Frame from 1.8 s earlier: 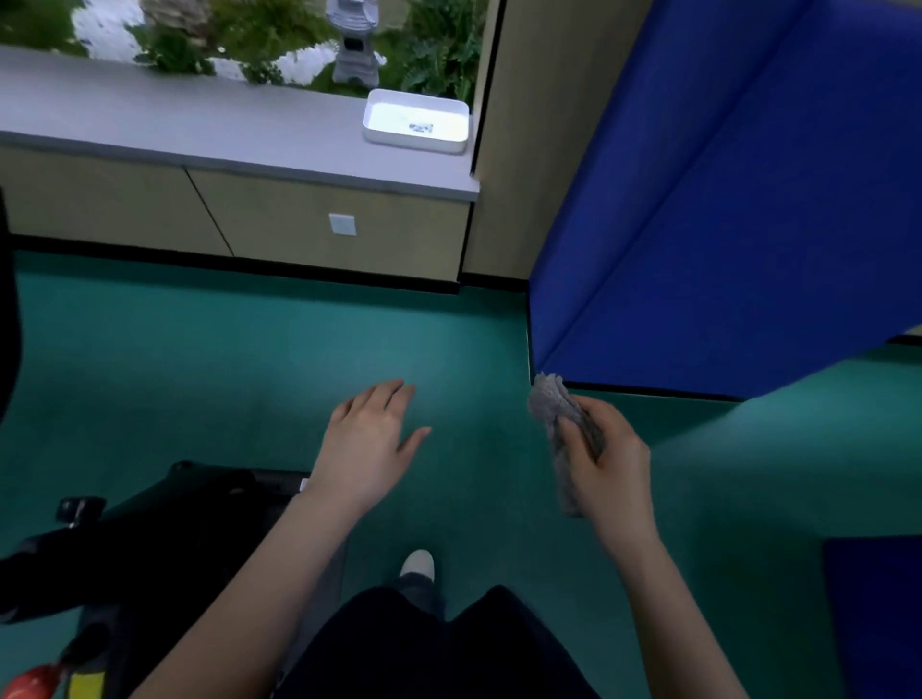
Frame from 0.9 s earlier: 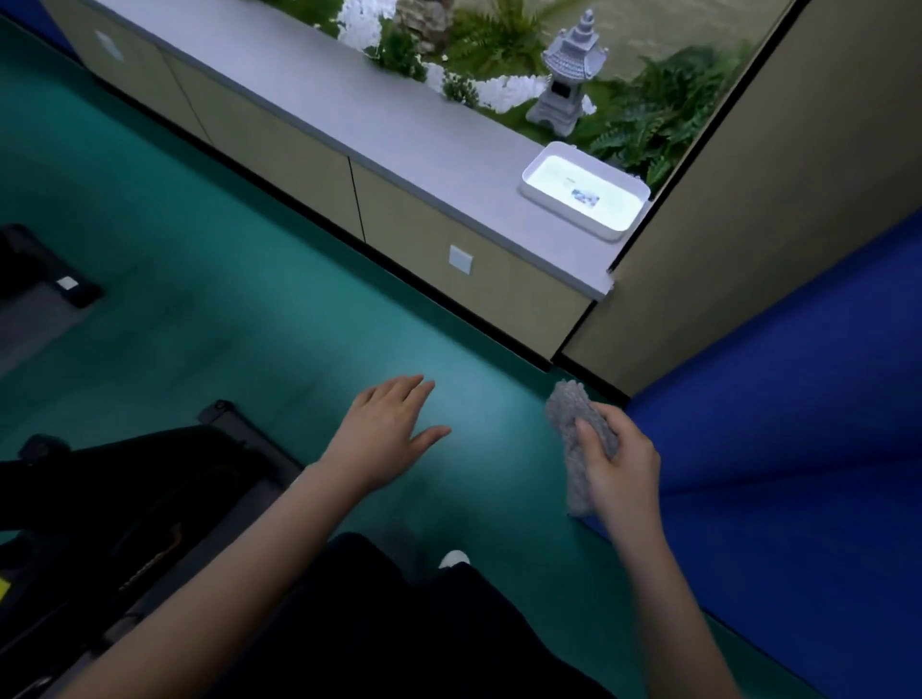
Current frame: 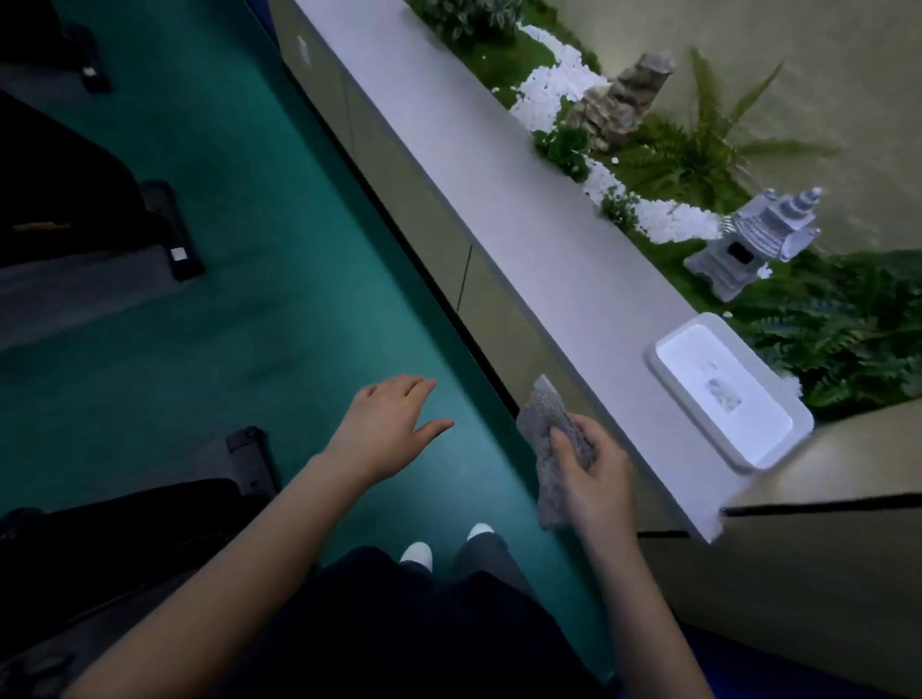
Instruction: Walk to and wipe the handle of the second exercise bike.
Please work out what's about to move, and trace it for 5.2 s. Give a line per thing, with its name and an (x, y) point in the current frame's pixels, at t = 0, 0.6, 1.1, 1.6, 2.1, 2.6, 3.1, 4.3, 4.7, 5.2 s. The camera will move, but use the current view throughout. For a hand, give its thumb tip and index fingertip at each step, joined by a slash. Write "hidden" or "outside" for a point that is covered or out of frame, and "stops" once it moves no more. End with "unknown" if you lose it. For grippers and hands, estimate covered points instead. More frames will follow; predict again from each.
gray cleaning cloth: (550, 447) (501, 225) (393, 160) (261, 84) (153, 33) (53, 1) outside outside outside outside
left hand: (450, 417)/(432, 375) (390, 264)/(360, 254) (302, 207)/(271, 205) (192, 138)/(165, 143) (98, 105)/(70, 122) (9, 66)/outside outside outside outside outside
right hand: (553, 431)/(546, 421) (499, 211)/(489, 207) (386, 149)/(377, 146) (249, 72)/(242, 73) (136, 23)/(129, 23) outside outside outside outside outside

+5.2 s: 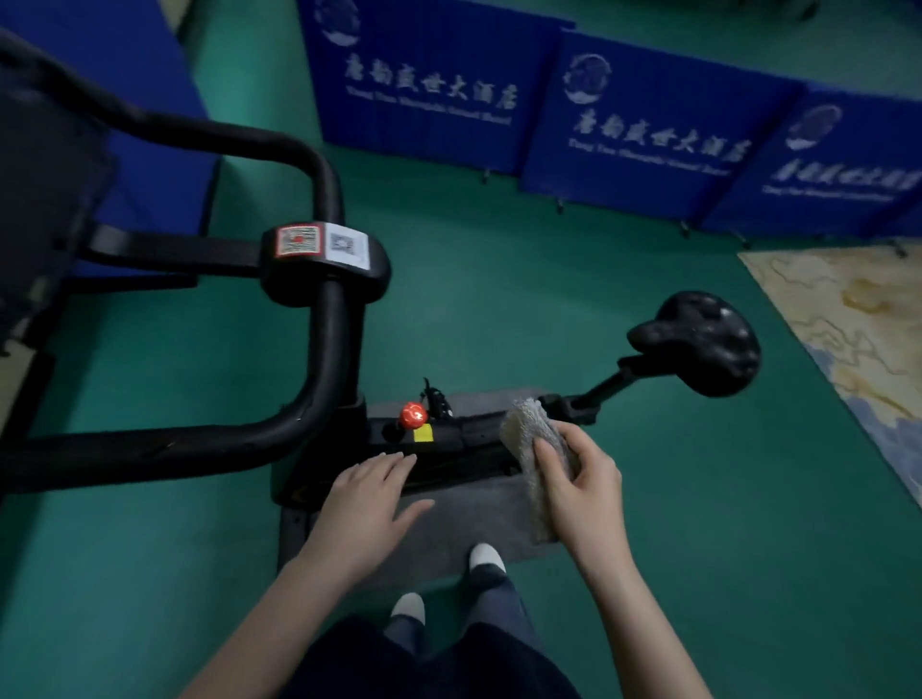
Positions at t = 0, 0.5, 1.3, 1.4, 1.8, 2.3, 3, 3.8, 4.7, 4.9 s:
gray cleaning cloth: (534, 461) (475, 355) (235, 351) (160, 365) outside outside outside (2, 437) outside outside
left hand: (433, 492)/(416, 440) (380, 442)/(332, 425) (84, 568)/outside (1, 564)/outside outside outside outside outside outside outside
right hand: (537, 444)/(527, 429) (467, 339)/(454, 332) (217, 343)/(167, 339) (130, 354)/(83, 356) outside outside outside outside outside outside

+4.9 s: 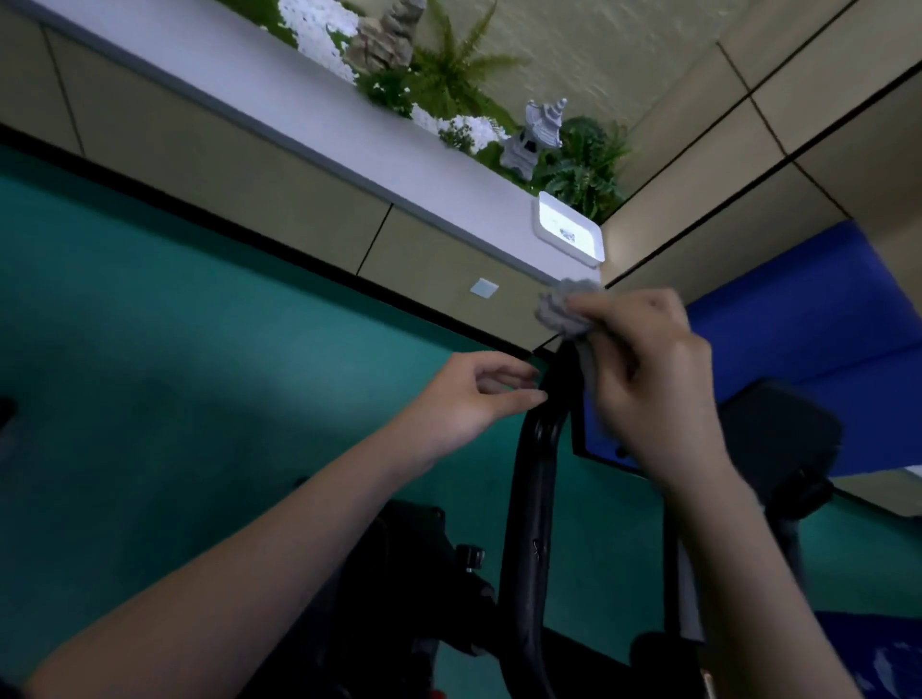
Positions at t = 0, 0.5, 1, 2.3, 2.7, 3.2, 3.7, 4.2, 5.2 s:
gray cleaning cloth: (572, 316) (530, 349) (522, 387) (578, 464) (569, 506) (555, 535) (567, 563) (563, 568) (543, 604)
left hand: (544, 395)/(542, 377) (543, 422)/(538, 408) (541, 448)/(530, 415) (552, 403)/(588, 372) (550, 423)/(582, 397) (551, 429)/(578, 402) (535, 475)/(578, 438) (531, 490)/(560, 460) (528, 492)/(563, 456)
right hand: (593, 340)/(568, 306) (573, 357)/(533, 347) (549, 392)/(518, 383) (594, 456)/(598, 419) (572, 475)/(561, 452) (544, 492)/(525, 478) (553, 516)/(535, 500) (568, 542)/(564, 510) (520, 592)/(523, 566)

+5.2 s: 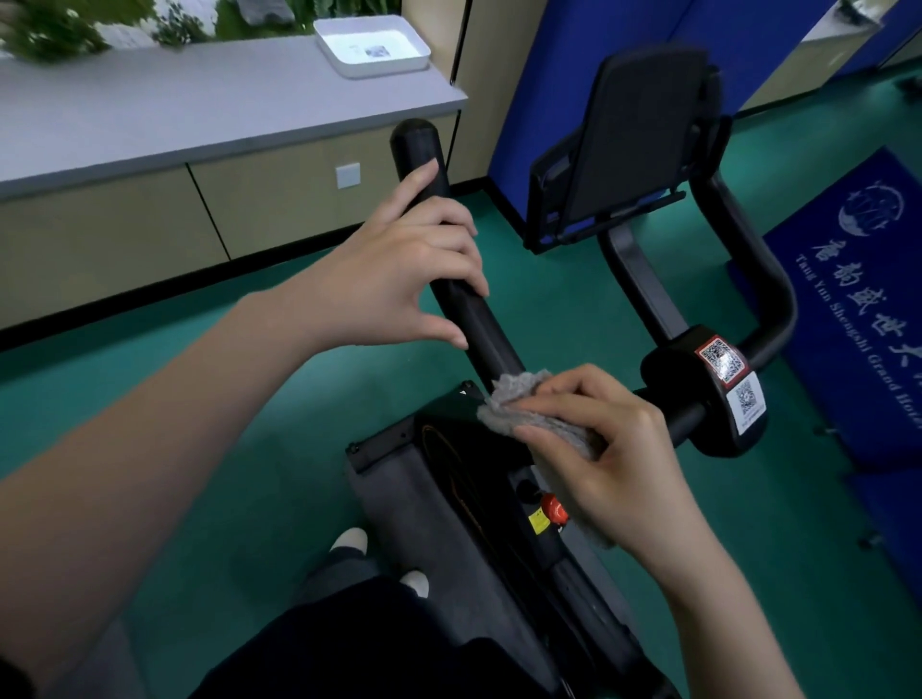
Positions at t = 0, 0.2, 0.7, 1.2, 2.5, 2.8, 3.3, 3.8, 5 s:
gray cleaning cloth: (539, 415) (544, 392) (567, 407) (593, 432) (530, 464) (511, 455) (458, 461) (430, 415) (631, 495)
left hand: (476, 340)/(484, 287) (476, 341)/(488, 287) (520, 413)/(530, 350) (527, 407)/(525, 351) (509, 398)/(520, 354) (484, 392)/(520, 351) (485, 388)/(520, 351) (490, 377)/(521, 346) (590, 478)/(579, 443)
right hand: (516, 421)/(507, 400) (531, 365)/(526, 352) (520, 364)/(509, 376) (539, 422)/(530, 436) (545, 456)/(567, 450) (538, 455)/(557, 448) (499, 462)/(510, 462) (477, 393)/(478, 387) (652, 484)/(664, 469)

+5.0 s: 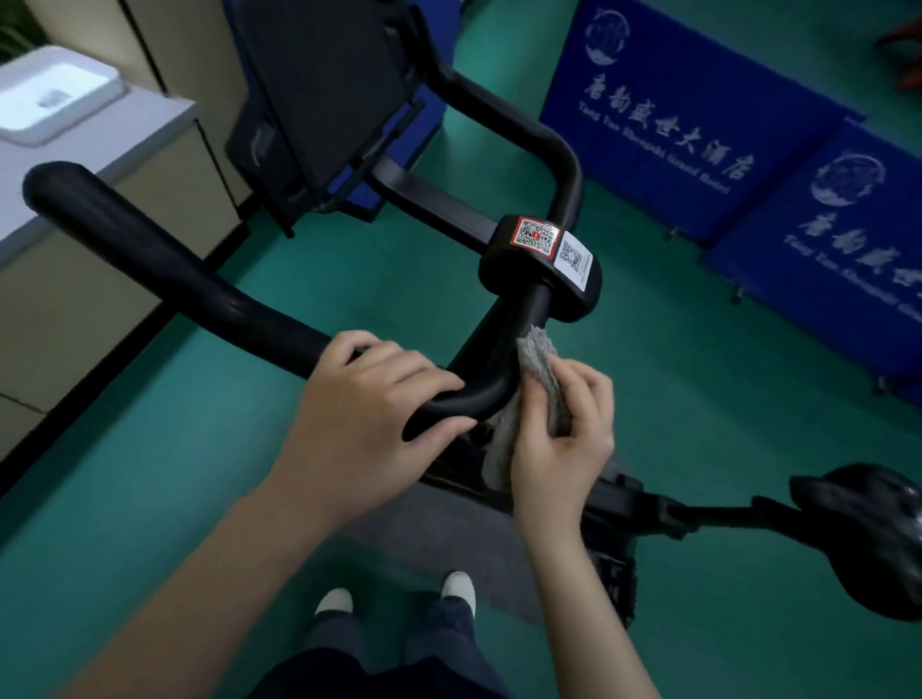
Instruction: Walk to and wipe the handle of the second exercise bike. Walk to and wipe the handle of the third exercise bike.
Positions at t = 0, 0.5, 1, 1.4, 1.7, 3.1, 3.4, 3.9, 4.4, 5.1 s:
gray cleaning cloth: (527, 401) (528, 318) (535, 339) (491, 326) (501, 356) (524, 407) (526, 392) (505, 491) (541, 501) outside
left hand: (477, 415)/(456, 388) (510, 405)/(479, 383) (509, 404)/(477, 384) (507, 406)/(460, 389) (507, 407)/(444, 390) (524, 401)/(485, 378) (512, 408)/(481, 375) (487, 416)/(473, 374) (474, 515)/(447, 467) outside
right hand: (537, 380)/(540, 361) (526, 317)/(521, 304) (516, 314)/(495, 312) (488, 314)/(473, 318) (460, 359)/(448, 362) (532, 370)/(518, 362) (536, 356)/(522, 349) (500, 449)/(486, 440) (534, 462)/(525, 458) outside

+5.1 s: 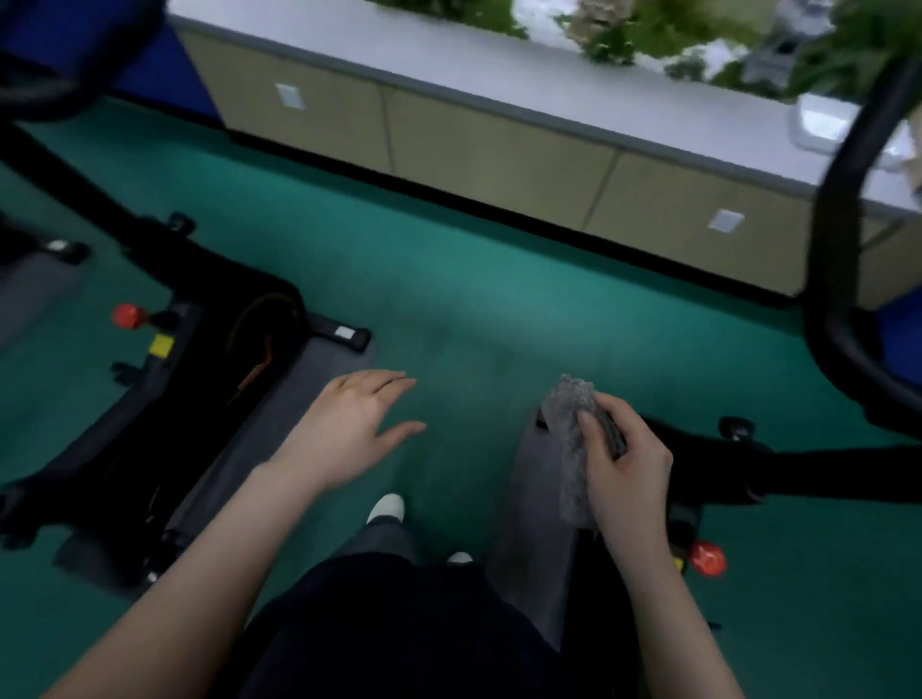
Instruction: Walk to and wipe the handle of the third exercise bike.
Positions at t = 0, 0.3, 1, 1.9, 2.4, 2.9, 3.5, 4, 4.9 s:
gray cleaning cloth: (576, 444) (456, 405) (132, 403) (154, 259) (88, 185) outside outside (24, 85) outside
left hand: (423, 428)/(405, 393) (290, 441)/(282, 403) outside/(18, 459) (34, 297)/(53, 295) outside outside outside outside outside
right hand: (582, 416)/(578, 397) (456, 382)/(450, 367) (123, 378)/(119, 366) (144, 239)/(134, 233) (95, 175)/(50, 152) outside outside (2, 77)/(6, 88) outside

